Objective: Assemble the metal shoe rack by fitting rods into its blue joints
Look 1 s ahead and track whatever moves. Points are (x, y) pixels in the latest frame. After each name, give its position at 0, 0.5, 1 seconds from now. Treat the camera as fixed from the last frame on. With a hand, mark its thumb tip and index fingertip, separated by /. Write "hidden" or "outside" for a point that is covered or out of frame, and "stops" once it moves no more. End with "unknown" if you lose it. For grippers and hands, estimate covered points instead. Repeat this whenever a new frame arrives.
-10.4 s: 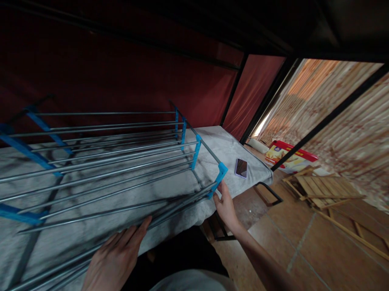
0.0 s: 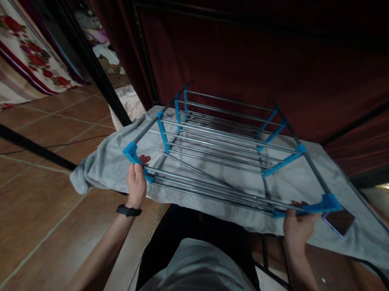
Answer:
left hand: (138, 165)/(144, 158) (140, 180)/(139, 172) (153, 188)/(155, 181)
right hand: (292, 209)/(299, 204) (281, 229)/(291, 225) (207, 204)/(202, 195)

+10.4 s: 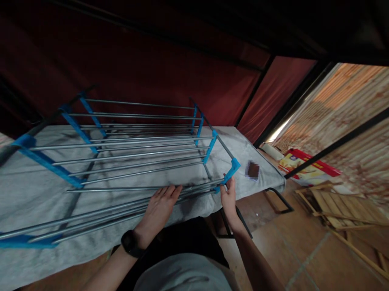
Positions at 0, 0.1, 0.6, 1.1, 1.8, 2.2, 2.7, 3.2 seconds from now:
metal shoe rack with blue joints: (149, 158) (148, 156) (149, 155) (146, 157) (145, 161) (137, 163) (146, 157) (145, 156)
silver metal rod: hidden hidden hidden hidden (146, 206) (154, 204) (145, 204) (141, 208)
left hand: (168, 198)/(181, 188) (168, 197)/(182, 187) (168, 197)/(183, 186) (168, 198)/(181, 187) (169, 203)/(167, 199) (170, 202)/(173, 195) (161, 203)/(175, 193) (164, 204)/(168, 196)
right hand: (221, 186)/(229, 174) (222, 185)/(227, 174) (222, 186)/(226, 175) (221, 186)/(225, 177) (216, 189)/(223, 181) (218, 186)/(222, 178) stops

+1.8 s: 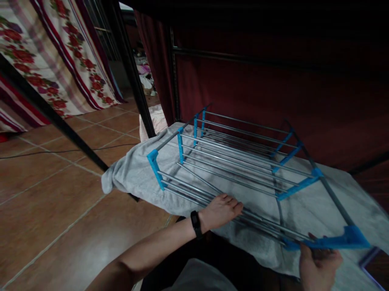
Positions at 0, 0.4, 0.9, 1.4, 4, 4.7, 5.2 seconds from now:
metal shoe rack with blue joints: (234, 166) (226, 164) (234, 163) (234, 162) (231, 168) stops
silver metal rod: (222, 203) (229, 206) (224, 201) (219, 202) (227, 211) (222, 206) (217, 203)
left hand: (242, 216)/(240, 210) (244, 215)/(248, 211) (235, 210)/(250, 209) (237, 212)/(240, 207) (246, 223)/(235, 212) (143, 164)/(159, 168) (146, 166)/(162, 173)
right hand: (303, 243)/(320, 242) (307, 242)/(318, 236) (313, 241)/(318, 235) (314, 239)/(317, 232) (257, 234)/(252, 220) (261, 227)/(253, 214) (232, 219)/(222, 209)

